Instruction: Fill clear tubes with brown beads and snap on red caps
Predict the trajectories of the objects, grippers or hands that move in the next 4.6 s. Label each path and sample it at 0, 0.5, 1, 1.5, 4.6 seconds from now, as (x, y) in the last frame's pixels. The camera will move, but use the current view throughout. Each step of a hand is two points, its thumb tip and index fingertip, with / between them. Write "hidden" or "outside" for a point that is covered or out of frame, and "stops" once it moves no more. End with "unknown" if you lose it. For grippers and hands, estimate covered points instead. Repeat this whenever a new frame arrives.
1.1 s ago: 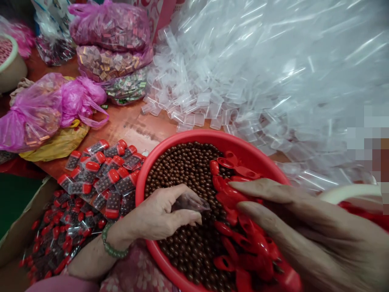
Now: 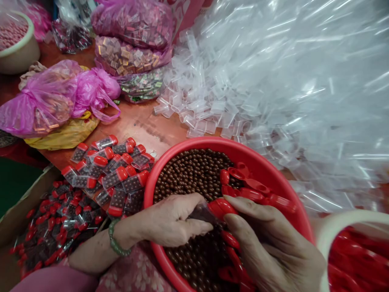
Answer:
red cap: (221, 208) (215, 206) (206, 197) (205, 200) hidden
left hand: (212, 230)/(204, 224) (212, 229)/(208, 222) (217, 227)/(211, 218) (206, 191)/(214, 220) (265, 195)/(271, 156)
right hand: (223, 215)/(223, 202) (217, 213)/(216, 203) (188, 220)/(201, 186) (190, 214)/(195, 186) (271, 181)/(265, 144)

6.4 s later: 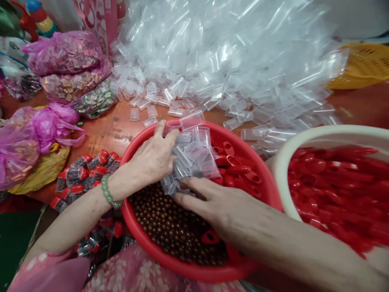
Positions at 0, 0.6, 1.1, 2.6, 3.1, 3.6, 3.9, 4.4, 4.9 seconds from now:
clear tube of brown beads: hidden hidden (151, 174) (156, 209) (168, 217) (179, 224) (172, 213) (164, 210) (161, 208)
red cap: hidden hidden hidden (209, 217) (207, 206) (218, 207) (213, 210) (205, 215) (195, 220)
left hand: (167, 156)/(175, 137) (168, 179)/(172, 169) (151, 189)/(164, 185) (164, 211)/(164, 203) (184, 226)/(185, 217) (198, 237)/(193, 218) (190, 227)/(190, 211) (182, 222)/(179, 203) (187, 224)/(182, 211)
right hand: (196, 207)/(174, 207) (186, 195)/(179, 190) (173, 221)/(172, 209) (200, 203)/(190, 201) (204, 206)/(192, 197) (220, 201)/(208, 187) (194, 213)/(185, 211) (187, 207)/(178, 213) (176, 210)/(168, 213)

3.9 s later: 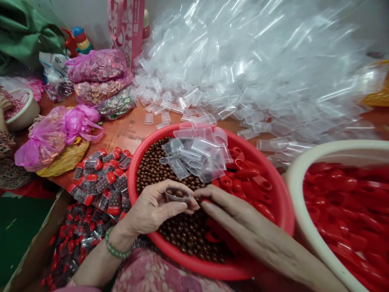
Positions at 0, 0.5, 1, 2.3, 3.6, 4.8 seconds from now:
clear tube of brown beads: (177, 195) (170, 194) (168, 192) (182, 197) (184, 207) (182, 206)
red cap: (216, 195) (207, 197) (198, 199) (207, 197) (197, 199) (183, 194)
left hand: (192, 207)/(194, 196) (186, 202)/(185, 191) (190, 203)/(187, 198) (214, 208)/(201, 198) (217, 218)/(222, 216) (207, 209)/(197, 223)
right hand: (199, 203)/(191, 202) (193, 203)/(184, 209) (181, 193)/(174, 195) (205, 199)/(194, 180) (204, 206)/(199, 192) (177, 215)/(180, 185)

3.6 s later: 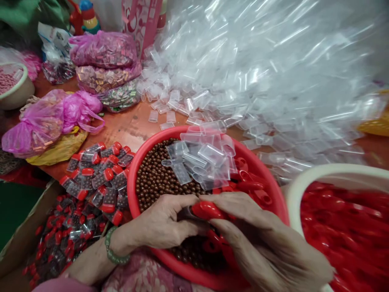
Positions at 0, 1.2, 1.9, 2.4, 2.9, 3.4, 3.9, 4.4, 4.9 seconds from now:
red cap: (207, 210) (189, 202) hidden hidden hidden hidden hidden hidden hidden
clear tube of brown beads: hidden hidden hidden hidden (161, 165) (166, 172) (169, 179) (173, 185) (176, 178)
clear scoop tube: hidden hidden hidden hidden (180, 177) (184, 184) (190, 192) (196, 201) (182, 195)
left hand: (225, 232)/(228, 229) (218, 223)/(199, 232) (109, 171)/(105, 161) (170, 163)/(172, 167) (151, 169)/(161, 167) (157, 181)/(167, 180) (170, 177)/(169, 189) (169, 193)/(181, 189) (184, 201)/(191, 181)
right hand: (211, 217)/(212, 204) (178, 221)/(187, 191) (200, 188)/(192, 181) (181, 175)/(183, 177) (180, 182)/(175, 172) (196, 189)/(187, 192) (194, 205)/(176, 204) (195, 207)/(184, 194) (185, 199)/(179, 198)

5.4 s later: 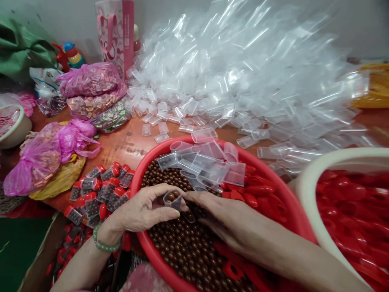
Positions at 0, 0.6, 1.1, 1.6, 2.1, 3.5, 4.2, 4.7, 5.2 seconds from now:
clear tube of brown beads: (173, 200) (174, 214) (177, 206) (182, 222) (203, 238) (198, 239) (204, 248) (201, 242) (196, 239)
red cap: hidden hidden (225, 259) (228, 265) (237, 240) (199, 217) (210, 228) (202, 226) (194, 220)
left hand: (183, 213)/(189, 200) (192, 226)/(194, 224) (192, 218)/(192, 212) (207, 240)/(198, 225) (243, 260)/(221, 236) (210, 269)/(233, 250) (214, 278)/(222, 259) (218, 272)/(216, 261) (204, 250)/(221, 254)
right hand: (201, 215)/(186, 214) (181, 217)/(178, 222) (205, 219)/(199, 211) (224, 247)/(215, 241) (266, 221)/(256, 209) (203, 217)/(195, 212) (217, 228)/(209, 224) (208, 227)/(199, 227) (188, 248)/(187, 212)

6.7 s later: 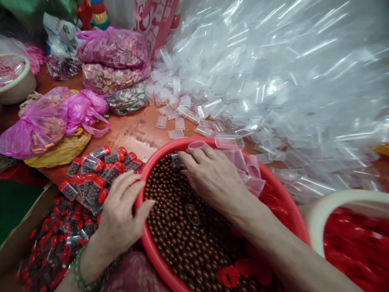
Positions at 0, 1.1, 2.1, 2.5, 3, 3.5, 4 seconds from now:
clear tube of brown beads: hidden (205, 216) (196, 222) (191, 227) (196, 228) (184, 214) (200, 221)
red cap: (229, 276) (229, 276) (229, 276) (229, 276) (229, 276) (244, 258) (264, 236)
empty clear tube: (178, 160) (176, 173) stops
left hand: (147, 197)/(146, 183) (200, 221)/(205, 196) (197, 235)/(195, 178) (205, 248)/(214, 187) (204, 244)/(212, 200) (194, 219)/(188, 179) (213, 232)/(218, 213)
right hand: (186, 167)/(180, 159) (214, 220)/(209, 215) (203, 236)/(210, 233) (204, 239)/(198, 243) (222, 263)/(223, 254) unknown

